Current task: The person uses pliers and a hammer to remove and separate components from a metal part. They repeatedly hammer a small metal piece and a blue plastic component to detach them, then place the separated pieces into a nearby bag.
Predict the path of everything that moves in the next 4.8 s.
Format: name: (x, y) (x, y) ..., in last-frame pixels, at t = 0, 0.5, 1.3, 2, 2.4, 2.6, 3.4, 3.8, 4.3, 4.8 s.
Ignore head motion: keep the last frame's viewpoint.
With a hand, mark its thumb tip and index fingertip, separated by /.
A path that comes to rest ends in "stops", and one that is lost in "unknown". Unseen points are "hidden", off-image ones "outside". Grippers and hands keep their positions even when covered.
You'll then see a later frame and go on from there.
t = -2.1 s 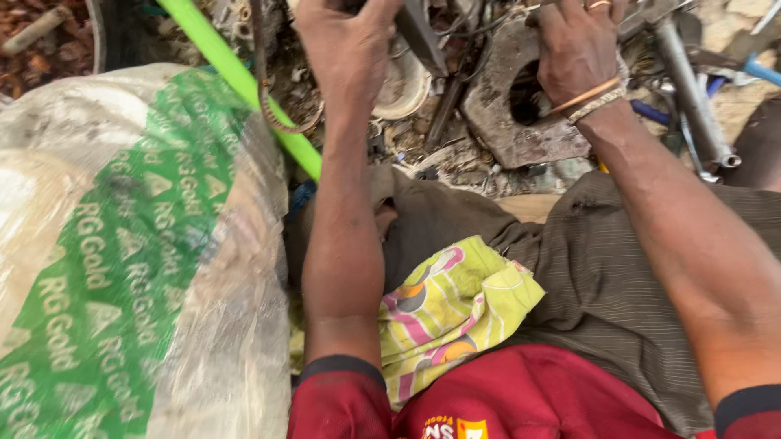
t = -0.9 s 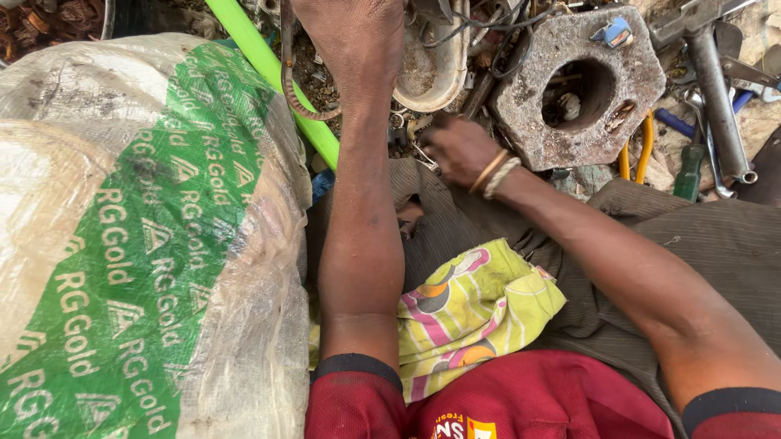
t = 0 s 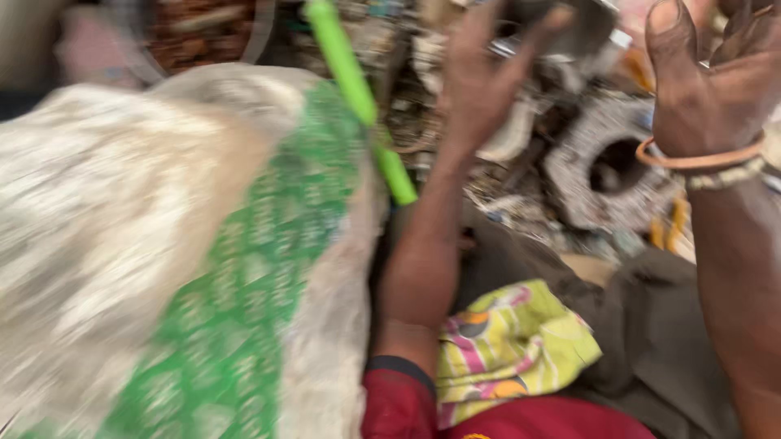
steel hammer with metal handle: (728, 150) (728, 150) (728, 150) (721, 143) (720, 146) (754, 172) outside outside outside (759, 258)
dark steel chisel: (524, 82) (537, 91) (614, 101) (636, 132) (636, 133) (637, 134) (625, 143) (621, 143) (629, 147) (614, 149)
small blue plastic and metal component: (644, 119) (607, 120) hidden hidden hidden hidden hidden hidden hidden hidden
left hand: (549, 28)/outside (531, 28)/outside (609, 123)/(620, 76) (614, 151)/(640, 104) (613, 156)/(633, 115) (615, 153)/(637, 112) (605, 156)/(625, 125) (601, 162)/(620, 131) (604, 162)/(620, 133) (588, 163)/(606, 140)
right hand: (649, 70)/(730, 18) (593, 135)/(611, 108) (604, 159)/(626, 131) (703, 166)/(739, 142) (708, 149)/(728, 144) (740, 156)/(735, 156) (721, 254)/(724, 237) (665, 243)/(676, 230) (670, 256)/(679, 245) (653, 259)/(666, 248)

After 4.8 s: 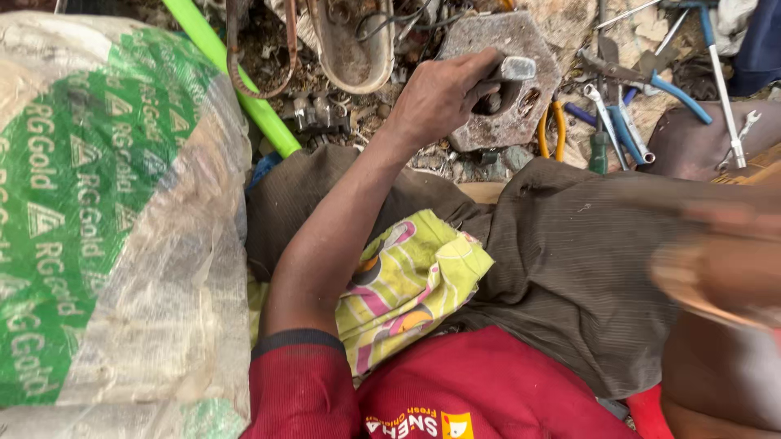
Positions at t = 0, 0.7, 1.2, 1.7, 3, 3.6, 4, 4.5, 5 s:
steel hammer with metal handle: (631, 147) (577, 171) (548, 154) (548, 154) (548, 154) (541, 171) (549, 177) (598, 117) (544, 179)
dark steel chisel: (508, 71) (400, 45) (378, 35) (354, 24) (406, 9) (464, 10) (466, 16) (481, 47) (433, 2)
small blue plastic and metal component: hidden hidden (385, 108) hidden (456, 63) (463, 76) stops
left hand: (488, 89)/(498, 62) outside unknown
right hand: (542, 164)/(559, 155) (573, 149)/(566, 166) (409, 130)/(399, 109) (397, 135)/(391, 117) (459, 80)/(465, 54) (524, 108)/(538, 92) (532, 137)/(555, 118) (555, 126)/(579, 110) (531, 159)/(528, 152)

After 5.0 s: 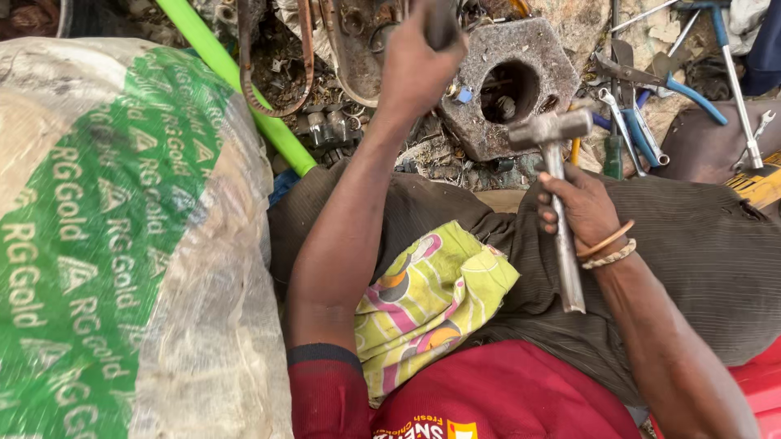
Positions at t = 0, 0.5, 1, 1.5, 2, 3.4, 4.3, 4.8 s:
steel hammer with metal handle: (558, 195) (570, 193) (572, 181) (570, 185) (569, 184) (546, 187) stops
dark steel chisel: (439, 24) (491, 98) (489, 119) (485, 119) (485, 115) (433, 3) (436, 18) (443, 23)
left hand: (462, 42)/(451, 17) (492, 127)/(482, 102) (492, 149)/(497, 113) (485, 139)/(494, 114) (486, 139)/(501, 112) outside/(455, 0) (473, 7)/(460, 11) (479, 14)/(461, 18)
right hand: (545, 177)/(540, 168) (559, 168)/(551, 168) (554, 163)/(539, 158) (552, 167)/(539, 159) (552, 166)/(543, 164) (492, 101)/(499, 101) (502, 148)/(496, 121) (502, 142)/(486, 122)

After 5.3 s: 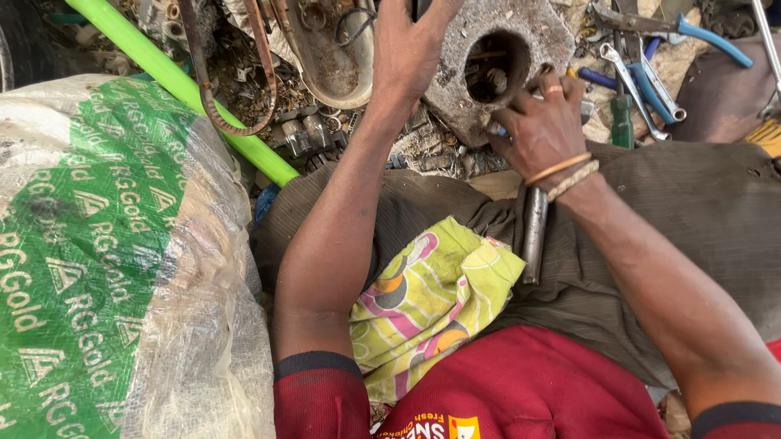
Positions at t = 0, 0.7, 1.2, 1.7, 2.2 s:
dark steel chisel: (420, 9) (470, 59) (549, 66) (548, 70) (538, 91)
left hand: (456, 3)/outside (484, 13)/(481, 15) (558, 99)/(549, 27) (553, 104)/(544, 36) (531, 124)/(534, 85)
right hand: (488, 135)/(497, 115) (504, 135)/(527, 83) (519, 125)/(528, 118) (517, 126)/(526, 123) (529, 137)/(549, 119)

